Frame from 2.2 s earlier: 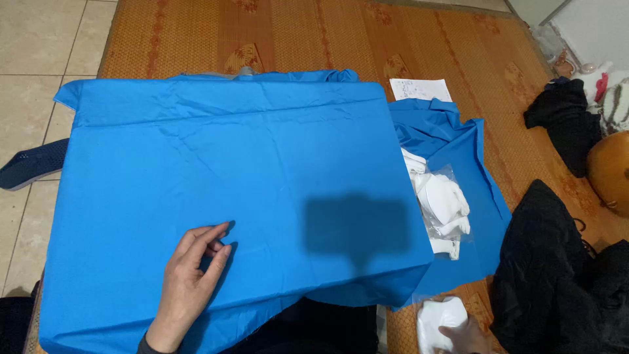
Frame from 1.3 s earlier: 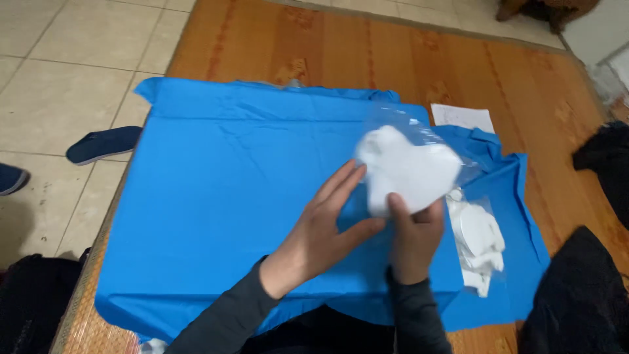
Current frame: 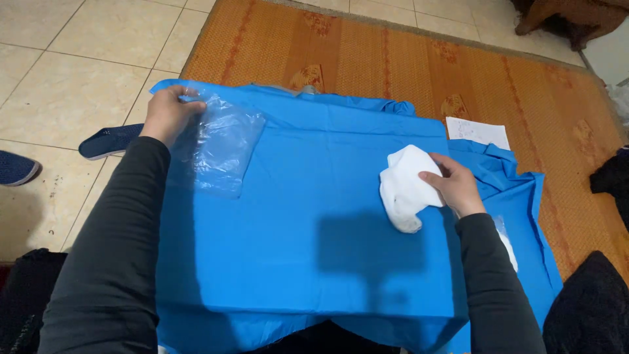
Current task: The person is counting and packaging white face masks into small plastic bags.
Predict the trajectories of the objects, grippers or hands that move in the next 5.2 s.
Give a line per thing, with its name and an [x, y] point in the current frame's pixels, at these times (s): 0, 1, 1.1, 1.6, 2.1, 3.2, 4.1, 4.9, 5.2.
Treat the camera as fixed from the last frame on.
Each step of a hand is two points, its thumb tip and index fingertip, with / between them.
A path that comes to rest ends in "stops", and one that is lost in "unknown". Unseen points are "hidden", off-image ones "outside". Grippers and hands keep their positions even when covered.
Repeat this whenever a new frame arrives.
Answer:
clear plastic bag: [222, 144] [209, 146] stops
white face mask: hidden [417, 159] [394, 160] [339, 173] [335, 170] [338, 171] [338, 171] hidden hidden
white face mask: hidden hidden hidden hidden hidden hidden [419, 172] [340, 164] [335, 168]
left hand: [203, 108]/[195, 96] [305, 171]/[309, 161] [315, 174]/[314, 153] [293, 166]/[296, 160] [291, 173]/[291, 164] [297, 175]/[294, 163] [298, 169]/[294, 160] [297, 169]/[296, 150] [298, 174]/[301, 162]
right hand: [420, 176]/[424, 158] [444, 156]/[448, 155] [425, 158]/[430, 156] [360, 175]/[365, 153] [346, 179]/[352, 165] [393, 167]/[399, 155] [426, 182]/[447, 161] [364, 178]/[372, 156] [359, 176]/[361, 159]

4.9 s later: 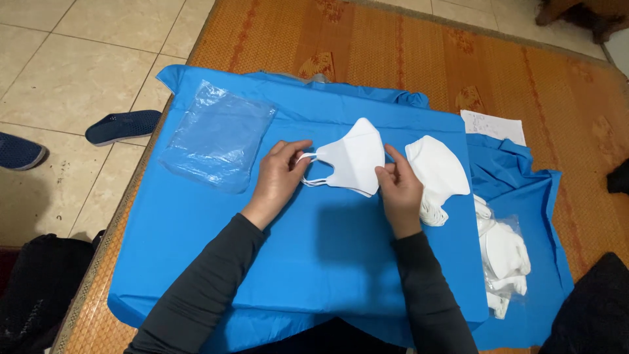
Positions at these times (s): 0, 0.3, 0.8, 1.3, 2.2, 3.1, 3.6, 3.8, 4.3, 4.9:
white face mask: hidden hidden hidden hidden hidden [416, 157] [359, 155] [354, 158] stops
left hand: [309, 160]/[309, 140] [310, 166]/[313, 153] [306, 163]/[309, 155] [304, 166]/[309, 151] [311, 161]/[306, 149] [323, 165]/[317, 145] [308, 156]/[311, 142] [310, 159]/[313, 148] [308, 164]/[311, 154] [314, 164]/[309, 151]
right hand: [378, 171]/[387, 149] [373, 169]/[375, 151] [371, 176]/[367, 162] [372, 176]/[369, 161] [436, 179]/[471, 152] [446, 165]/[449, 157] [381, 169]/[390, 146] [377, 169]/[381, 150] [374, 175]/[368, 161] [399, 173]/[403, 155]

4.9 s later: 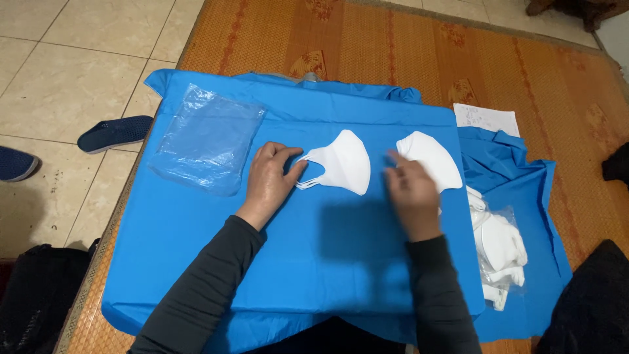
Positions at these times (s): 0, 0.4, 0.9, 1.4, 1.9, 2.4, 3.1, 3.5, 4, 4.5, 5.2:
white face mask: hidden hidden [430, 163] [392, 156] [350, 157] [341, 161] [344, 163] [344, 163] [344, 163] [344, 163] hidden
white face mask: hidden hidden hidden hidden hidden hidden hidden hidden [430, 164] [386, 156] [346, 159]
left hand: [304, 165]/[298, 152] [303, 157]/[297, 147] [303, 157]/[297, 146] [326, 179]/[322, 143] [300, 156]/[302, 143] [302, 166]/[304, 152] [308, 165]/[303, 150] [305, 156]/[301, 147] [306, 156]/[302, 147] [321, 172]/[313, 141] [302, 160]/[305, 147]
right hand: [389, 171]/[393, 153] [438, 180]/[467, 154] [434, 181]/[458, 159] [421, 167]/[424, 160] [372, 173]/[382, 149] [363, 172]/[362, 160] [393, 174]/[395, 161] [434, 182]/[463, 156] [442, 179]/[458, 164] [416, 171]/[418, 160] [368, 175]/[372, 154]

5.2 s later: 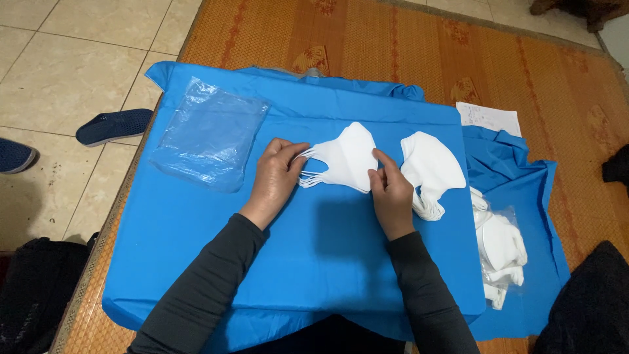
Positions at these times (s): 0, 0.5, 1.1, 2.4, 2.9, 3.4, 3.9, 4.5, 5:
white face mask: hidden hidden hidden [417, 155] [357, 148] [349, 157] stops
left hand: [305, 156]/[307, 143] [302, 163]/[305, 152] [309, 164]/[302, 147] [315, 160]/[308, 140] [300, 151]/[296, 125] [307, 162]/[309, 147] [302, 164]/[308, 153] [313, 165]/[305, 146] [314, 169]/[311, 146]
right hand: [370, 172]/[375, 151] [368, 173]/[365, 159] [394, 170]/[396, 153] [445, 167]/[448, 160] [380, 171]/[390, 144] [370, 174]/[374, 154] [368, 176]/[364, 162] [427, 170]/[433, 151] [433, 181]/[461, 156]

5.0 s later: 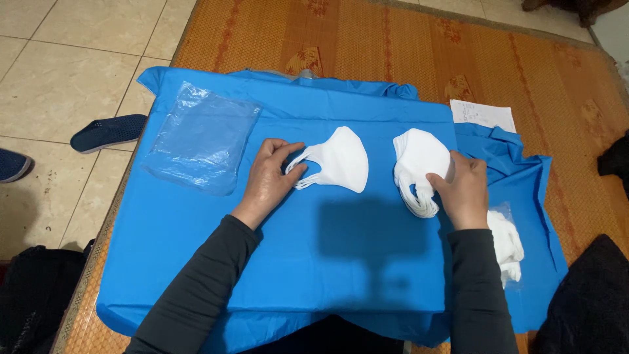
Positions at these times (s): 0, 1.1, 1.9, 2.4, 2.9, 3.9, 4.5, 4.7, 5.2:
white face mask: [426, 160] [354, 151] [340, 157] [338, 157] [340, 159] [340, 159] hidden hidden hidden
white face mask: hidden hidden hidden hidden hidden [423, 163] [355, 152] [350, 151] [340, 158]
left hand: [306, 169]/[303, 146] [303, 159]/[303, 136] [302, 167]/[302, 149] [295, 163]/[301, 150] [304, 167]/[295, 145] [303, 160]/[296, 141] [314, 169]/[314, 143] [298, 154]/[299, 136] [300, 165]/[303, 148]
right hand: [426, 178]/[452, 152] [376, 173]/[379, 152] [361, 171]/[364, 152] [360, 172]/[356, 160] [371, 175]/[374, 158] [444, 168]/[451, 161] [377, 173]/[378, 148] [372, 169]/[382, 142] [362, 171]/[363, 151]

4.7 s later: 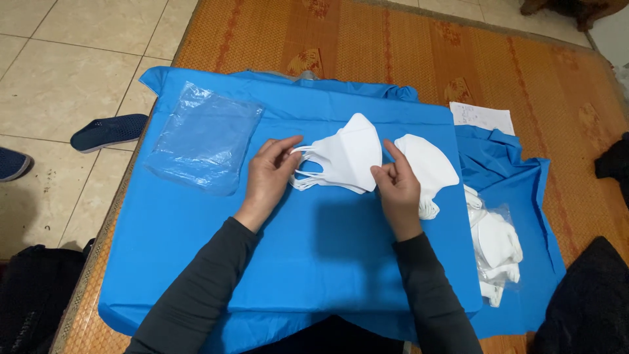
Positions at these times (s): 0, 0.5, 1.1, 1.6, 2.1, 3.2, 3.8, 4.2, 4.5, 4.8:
white face mask: [352, 151] [342, 159] [341, 159] [342, 160] [342, 160] hidden hidden hidden hidden hidden
white face mask: hidden hidden hidden hidden [425, 163] [353, 148] [343, 159] stops
left hand: [299, 154]/[300, 136] [302, 166]/[305, 149] [296, 164]/[303, 151] [307, 161]/[300, 145] [306, 158]/[299, 143] [304, 158]/[300, 132] [304, 167]/[303, 147] [298, 165]/[302, 151] [308, 165]/[300, 146] [308, 162]/[299, 145]
right hand: [374, 170]/[384, 143] [364, 171]/[365, 152] [363, 174]/[359, 159] [404, 170]/[412, 148] [426, 181]/[452, 154] [375, 168]/[385, 141] [365, 174]/[368, 153] [366, 174]/[364, 159] [388, 173]/[391, 156] [438, 177]/[466, 148]

